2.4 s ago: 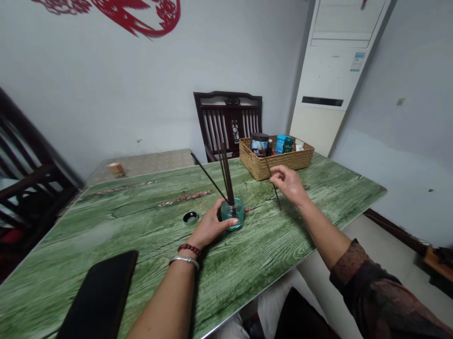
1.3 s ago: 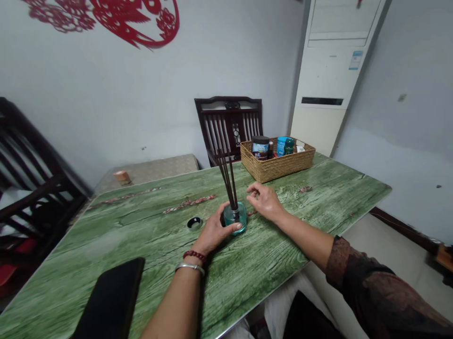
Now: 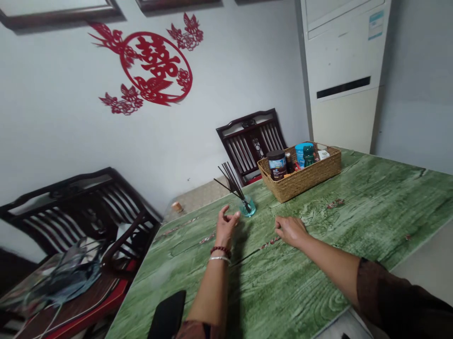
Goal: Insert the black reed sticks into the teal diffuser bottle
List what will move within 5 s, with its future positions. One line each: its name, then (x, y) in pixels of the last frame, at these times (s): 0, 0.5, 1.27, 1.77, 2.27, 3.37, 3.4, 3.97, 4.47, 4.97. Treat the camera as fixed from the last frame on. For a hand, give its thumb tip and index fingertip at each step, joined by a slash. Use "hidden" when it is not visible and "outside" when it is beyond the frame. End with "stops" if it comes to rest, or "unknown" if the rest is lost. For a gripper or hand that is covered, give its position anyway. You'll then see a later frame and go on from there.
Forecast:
teal glass diffuser bottle: (248, 207) (248, 207) (248, 207) (254, 220) (268, 248) (268, 248) (268, 248) (268, 248) (262, 241) (260, 242)
black and silver ring cap: (222, 255) (222, 255) (222, 255) (222, 255) (222, 255) (250, 231) (252, 230) (261, 238) (254, 238) (254, 237)
bunch of black reed sticks: (234, 184) (234, 184) (234, 184) (236, 192) (244, 205) (300, 215) stops
left hand: (240, 211)/(230, 204) (230, 249)/(215, 221) (246, 209)/(228, 199) (259, 218)/(250, 208) (262, 252)/(254, 230) (254, 235)/(249, 225) (256, 235)/(251, 226) (267, 242)/(260, 229) (258, 242)/(256, 229) (260, 243)/(254, 230)
right hand: (278, 230)/(277, 229) (269, 216)/(260, 190) (265, 221)/(266, 217) (257, 229)/(262, 209) (246, 221)/(247, 225) (292, 216)/(297, 209) (292, 216)/(297, 209) (280, 233)/(277, 220) (256, 260)/(257, 232) (255, 260)/(255, 234)

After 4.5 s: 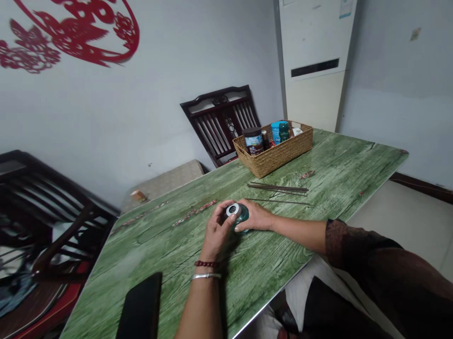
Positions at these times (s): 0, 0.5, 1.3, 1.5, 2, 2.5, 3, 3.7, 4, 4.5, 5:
teal glass diffuser bottle: (241, 216) (239, 216) (238, 219) (238, 219) (238, 218) (237, 219) (239, 219) (240, 217) (239, 218) (236, 224) (234, 225)
black and silver ring cap: (232, 210) (232, 210) (233, 213) (234, 212) (232, 213) (221, 215) (233, 214) (234, 213) (233, 214) (229, 217) (228, 216)
left hand: (236, 214)/(234, 203) (239, 215)/(232, 205) (235, 217)/(230, 200) (237, 218)/(233, 203) (241, 214)/(235, 210) (232, 211)/(225, 211) (237, 221)/(233, 202) (236, 216)/(236, 203) (239, 216)/(237, 209) (229, 221)/(223, 213) (198, 246)/(199, 264)
right hand: (235, 232)/(235, 208) (234, 233)/(233, 210) (234, 237)/(233, 212) (234, 237)/(233, 212) (236, 234)/(235, 212) (234, 236)/(235, 211) (235, 237)/(234, 212) (235, 236)/(234, 211) (235, 234)/(233, 211) (233, 238)/(229, 208) (261, 186)/(275, 200)

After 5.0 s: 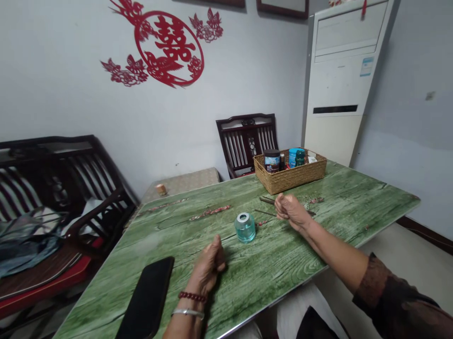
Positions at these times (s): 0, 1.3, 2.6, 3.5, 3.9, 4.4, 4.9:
black and silver ring cap: (243, 218) (243, 218) hidden (243, 216) (243, 216) (221, 211) (218, 222)
left hand: (218, 234)/(212, 253) (224, 212)/(219, 216) unknown
right hand: (278, 195)/(286, 211) (253, 229)/(257, 215) (242, 241)/(242, 217) stops

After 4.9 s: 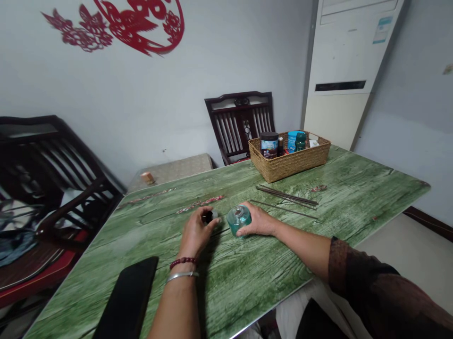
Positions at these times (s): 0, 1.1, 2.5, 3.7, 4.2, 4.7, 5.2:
teal glass diffuser bottle: (239, 220) (239, 220) (239, 221) (233, 216) stops
black reed stick: (284, 209) (277, 206) (203, 188) stops
black reed stick: hidden hidden hidden (266, 177) (242, 169) (231, 181) (230, 179)
left hand: (217, 218)/(213, 210) (248, 228)/(239, 204) (248, 230)/(241, 206) (242, 220)/(231, 202) stops
right hand: (236, 237)/(236, 210) (279, 210)/(278, 207) (248, 186)/(247, 184) (266, 180)/(267, 181) (238, 160)/(245, 161) (226, 179)/(231, 181) (282, 183)/(280, 186)

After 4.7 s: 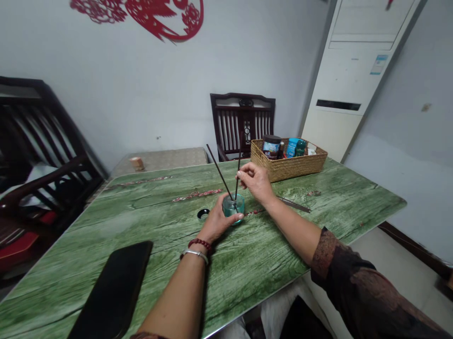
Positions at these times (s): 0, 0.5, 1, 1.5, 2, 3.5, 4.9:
black reed stick: hidden hidden (280, 197) (278, 180) (280, 162) (248, 173) (248, 173)
black reed stick: hidden hidden hidden hidden hidden (273, 196) (259, 168)
right hand: (236, 171)/(239, 174) (282, 184)/(280, 187) (284, 195)/(282, 197) (282, 184)/(279, 182) (275, 165)/(277, 165) (274, 200)/(273, 200) (256, 163)/(258, 161)

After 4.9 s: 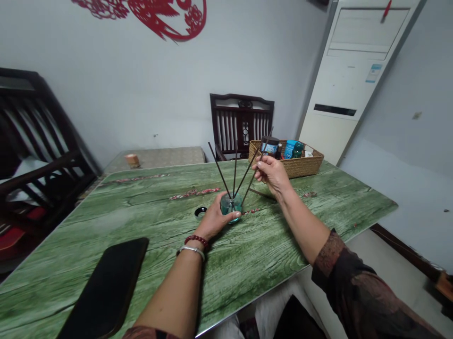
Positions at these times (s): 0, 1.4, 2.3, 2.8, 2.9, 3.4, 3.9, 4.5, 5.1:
black reed stick: (257, 168) (228, 169) stops
black reed stick: hidden (273, 197) (272, 195) (264, 149) (254, 152) (237, 166) (236, 170) stops
right hand: (255, 162)/(257, 161) (271, 198)/(271, 198) (273, 195)/(272, 196) (257, 155)/(259, 154) (248, 156)/(251, 155) (234, 175)/(235, 173) (276, 192)/(275, 192) (273, 202)/(272, 203) (274, 193)/(272, 194)

